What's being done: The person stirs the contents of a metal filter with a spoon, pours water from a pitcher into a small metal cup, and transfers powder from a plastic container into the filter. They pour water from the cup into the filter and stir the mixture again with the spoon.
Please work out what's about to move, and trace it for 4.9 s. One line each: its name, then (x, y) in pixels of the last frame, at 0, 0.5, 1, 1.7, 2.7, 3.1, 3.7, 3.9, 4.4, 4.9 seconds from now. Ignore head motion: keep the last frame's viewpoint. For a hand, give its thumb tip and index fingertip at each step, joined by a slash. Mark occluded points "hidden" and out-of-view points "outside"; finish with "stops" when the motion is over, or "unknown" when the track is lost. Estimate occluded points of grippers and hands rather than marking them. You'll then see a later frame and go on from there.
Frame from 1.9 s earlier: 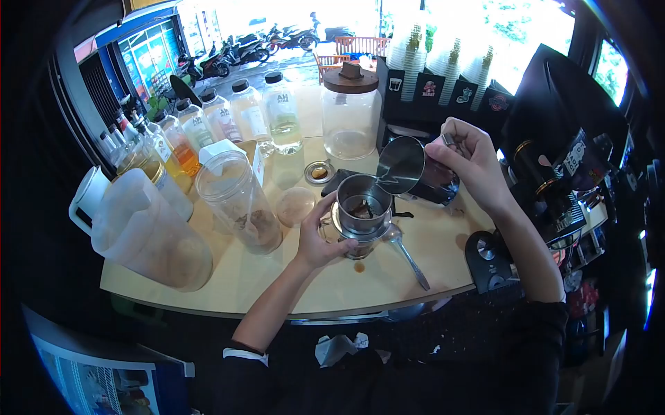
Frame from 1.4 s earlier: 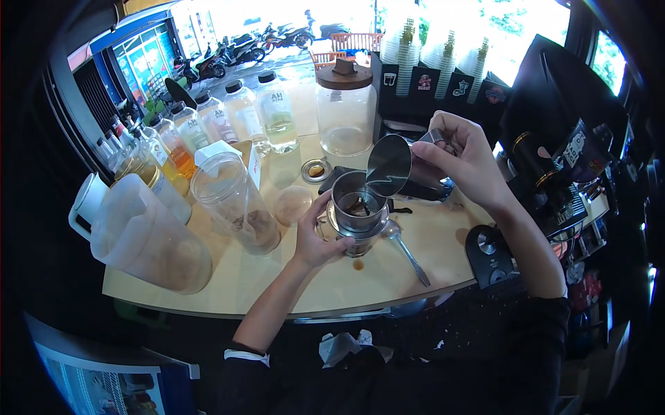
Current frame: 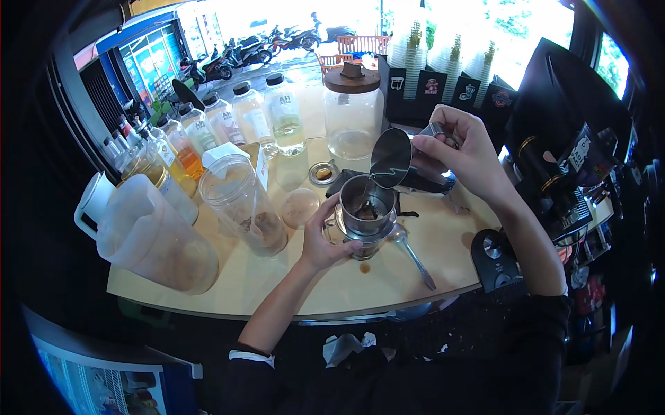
small steel pitcher: (410, 163) (415, 161) (417, 158) (402, 162) (422, 163) (445, 188) (443, 212) (440, 212) (444, 202) (444, 202)
metal spoon: (412, 255) (412, 255) (412, 255) (412, 255) (412, 255) (412, 255) (412, 255) (412, 255) (413, 254) (466, 198)
right hand: (415, 137)/(438, 142) (420, 134)/(444, 139) (421, 134)/(446, 140) (406, 137)/(422, 142) (426, 138)/(450, 145) (460, 165)/(472, 173) (467, 205)/(470, 215) (469, 211)/(473, 214) (422, 269)/(415, 265) (490, 205)/(483, 199)

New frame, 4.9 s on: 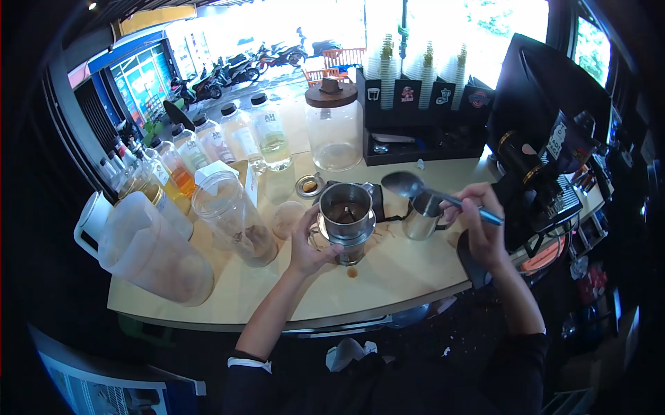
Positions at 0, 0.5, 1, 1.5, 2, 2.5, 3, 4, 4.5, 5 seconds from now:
metal spoon: (436, 195) (367, 201) (355, 202) (345, 208) (345, 215) (348, 217) (355, 218) (363, 204) (370, 202) (379, 213)
left hand: (344, 245)/(324, 200) (346, 245)/(327, 200) (347, 246)/(326, 199) (347, 245)/(327, 199) (347, 244)/(327, 199) (347, 245)/(327, 198) (348, 244)/(327, 200) (359, 229)/(335, 185) (351, 231)/(342, 173) (341, 233)/(346, 173)
right hand: (462, 200)/(455, 195) (377, 214)/(364, 199) (369, 218)/(362, 203) (363, 220)/(355, 202) (363, 235)/(351, 218) (365, 239)/(351, 218) (368, 235)/(354, 217) (381, 222)/(367, 202) (392, 225)/(370, 203) (385, 226)/(374, 217)

